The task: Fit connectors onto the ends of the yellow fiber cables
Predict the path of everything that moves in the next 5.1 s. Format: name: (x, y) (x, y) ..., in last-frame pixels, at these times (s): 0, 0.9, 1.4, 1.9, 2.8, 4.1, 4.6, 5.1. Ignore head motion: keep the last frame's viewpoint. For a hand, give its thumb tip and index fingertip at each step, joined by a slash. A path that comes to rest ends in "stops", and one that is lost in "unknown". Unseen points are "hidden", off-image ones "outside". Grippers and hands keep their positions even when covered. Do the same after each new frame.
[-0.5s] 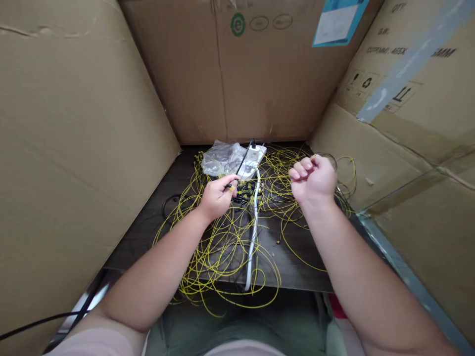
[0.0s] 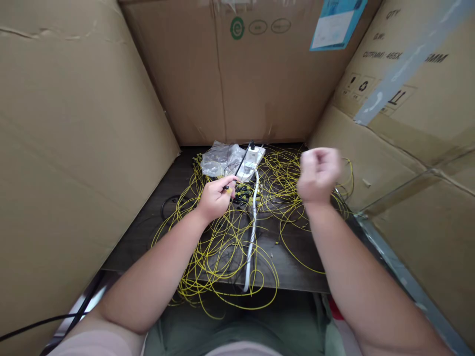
yellow fiber cable: (271, 172) (272, 168) (273, 154) (244, 189) (280, 174) hidden hidden hidden
left hand: (234, 186)/(241, 183) (232, 184)/(238, 180) (233, 185)/(239, 182) (239, 191)/(246, 187) (234, 193)/(244, 188) (244, 194)/(248, 191) (235, 184)/(236, 188) (243, 190)/(246, 193)

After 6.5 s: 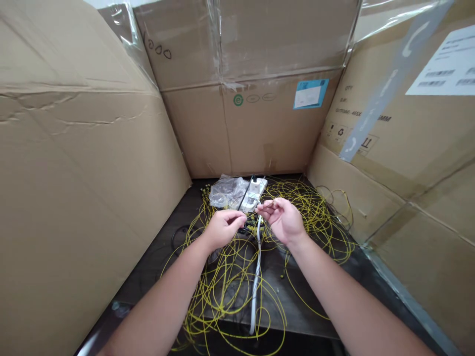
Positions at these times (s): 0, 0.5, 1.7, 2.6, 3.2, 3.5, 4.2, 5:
yellow fiber cable: (256, 209) (278, 204) (277, 198) (259, 212) (277, 206) hidden hidden hidden
left hand: (247, 218)/(248, 223) (236, 210)/(239, 215) (238, 202)/(238, 209) (253, 214)/(254, 219) (250, 222)/(250, 222) (233, 198)/(236, 200) (203, 197)/(202, 198) (200, 190)/(197, 193)
right hand: (275, 201)/(277, 205) (337, 192)/(342, 195) (323, 181)/(316, 188) (262, 214)/(266, 222) (298, 192)/(324, 181) (296, 201)/(298, 175) (279, 206)/(273, 196) (278, 208)/(270, 198)

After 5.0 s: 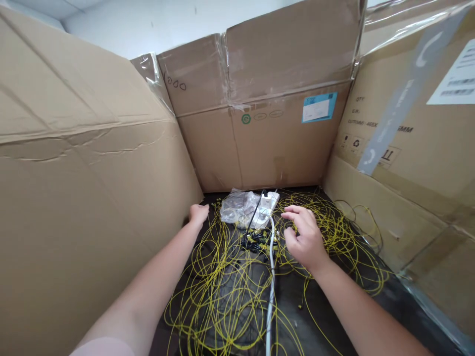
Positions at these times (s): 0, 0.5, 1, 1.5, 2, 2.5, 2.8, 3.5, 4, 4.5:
yellow fiber cable: (207, 222) (255, 225) (261, 240) (254, 235) (262, 232) (267, 232) (268, 226) (287, 218) (268, 230) (284, 216)
left hand: (211, 205)/(209, 209) (256, 228)/(258, 228) (261, 243)/(267, 242) (253, 236)/(257, 235) (261, 238)/(267, 238) (268, 243)/(275, 235) (261, 236)/(265, 235) (240, 227)/(243, 224) (259, 234)/(263, 231) (244, 227)/(246, 225)
right hand: (291, 227)/(282, 217) (267, 240)/(261, 224) (262, 242)/(270, 248) (262, 238)/(263, 236) (264, 234)/(261, 236) (267, 236)/(269, 244) (276, 223)/(277, 232) (351, 202)/(351, 210) (272, 236)/(273, 243) unknown

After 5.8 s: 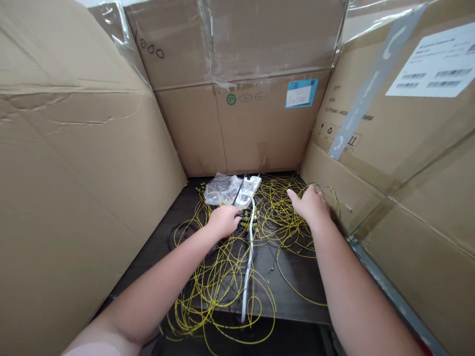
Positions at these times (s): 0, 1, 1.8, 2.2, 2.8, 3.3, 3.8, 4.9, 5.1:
yellow fiber cable: hidden hidden hidden hidden (198, 196) (196, 195) (244, 208) (240, 212) (242, 213)
left hand: (240, 217)/(243, 214) (196, 194)/(195, 195) (200, 189)/(196, 193) (201, 185)/(199, 186) (199, 185)/(197, 184) (195, 178)/(194, 176) (242, 211)/(248, 210) (241, 218)/(241, 223) (241, 219)/(245, 220)
right hand: (289, 191)/(307, 192) (261, 198)/(263, 190) (254, 204)/(258, 195) (254, 204)/(259, 195) (255, 204)/(259, 196) (255, 205)/(260, 196) (245, 219)/(242, 201) (243, 212)/(239, 208) (243, 212)/(238, 212)

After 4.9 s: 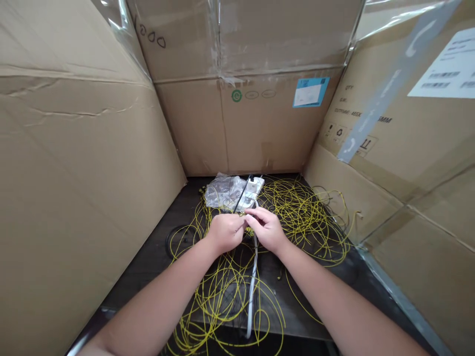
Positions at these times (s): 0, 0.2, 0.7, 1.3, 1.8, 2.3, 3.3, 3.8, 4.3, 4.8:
yellow fiber cable: (244, 216) (246, 217) (242, 216) (245, 213) (248, 213) (259, 208) (263, 195) (257, 206) (268, 194) (272, 193)
left hand: (245, 223)/(245, 227) (246, 224)/(249, 225) (241, 216)/(237, 231) (243, 219)/(247, 217) (248, 220)/(252, 213) (260, 213)/(260, 218) (213, 184)/(216, 190) (256, 209)/(263, 209) (239, 201)/(241, 203) (240, 201)/(242, 203)
right hand: (248, 217)/(243, 212) (249, 216)/(242, 216) (249, 220)/(239, 216) (249, 216)/(243, 209) (252, 216)/(248, 219) (261, 212)/(261, 217) (318, 184)/(316, 195) (252, 217)/(248, 204) unknown

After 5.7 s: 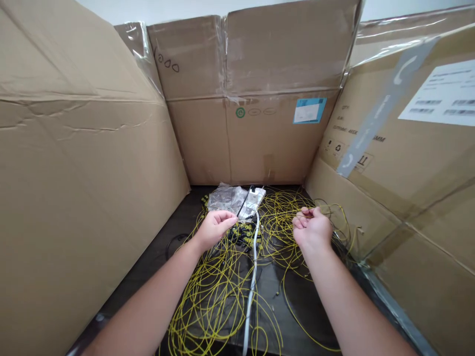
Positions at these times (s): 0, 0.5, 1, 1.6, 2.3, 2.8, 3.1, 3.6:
yellow fiber cable: (275, 213) (262, 211) (246, 235) (247, 231) (253, 230) (280, 191) (280, 211) (279, 213)
left hand: (238, 219)/(237, 224) (234, 222)/(235, 226) (239, 233)/(240, 237) (241, 232)/(241, 237) (249, 230)/(245, 237) (227, 211)/(226, 212) (249, 224)/(248, 226) (252, 229)/(246, 227)
right hand: (313, 206)/(313, 211) (275, 208)/(279, 198) (248, 238)/(250, 247) (252, 228)/(253, 238) (257, 228)/(259, 237) (320, 197)/(315, 205) (304, 202)/(310, 205) (295, 208)/(305, 199)

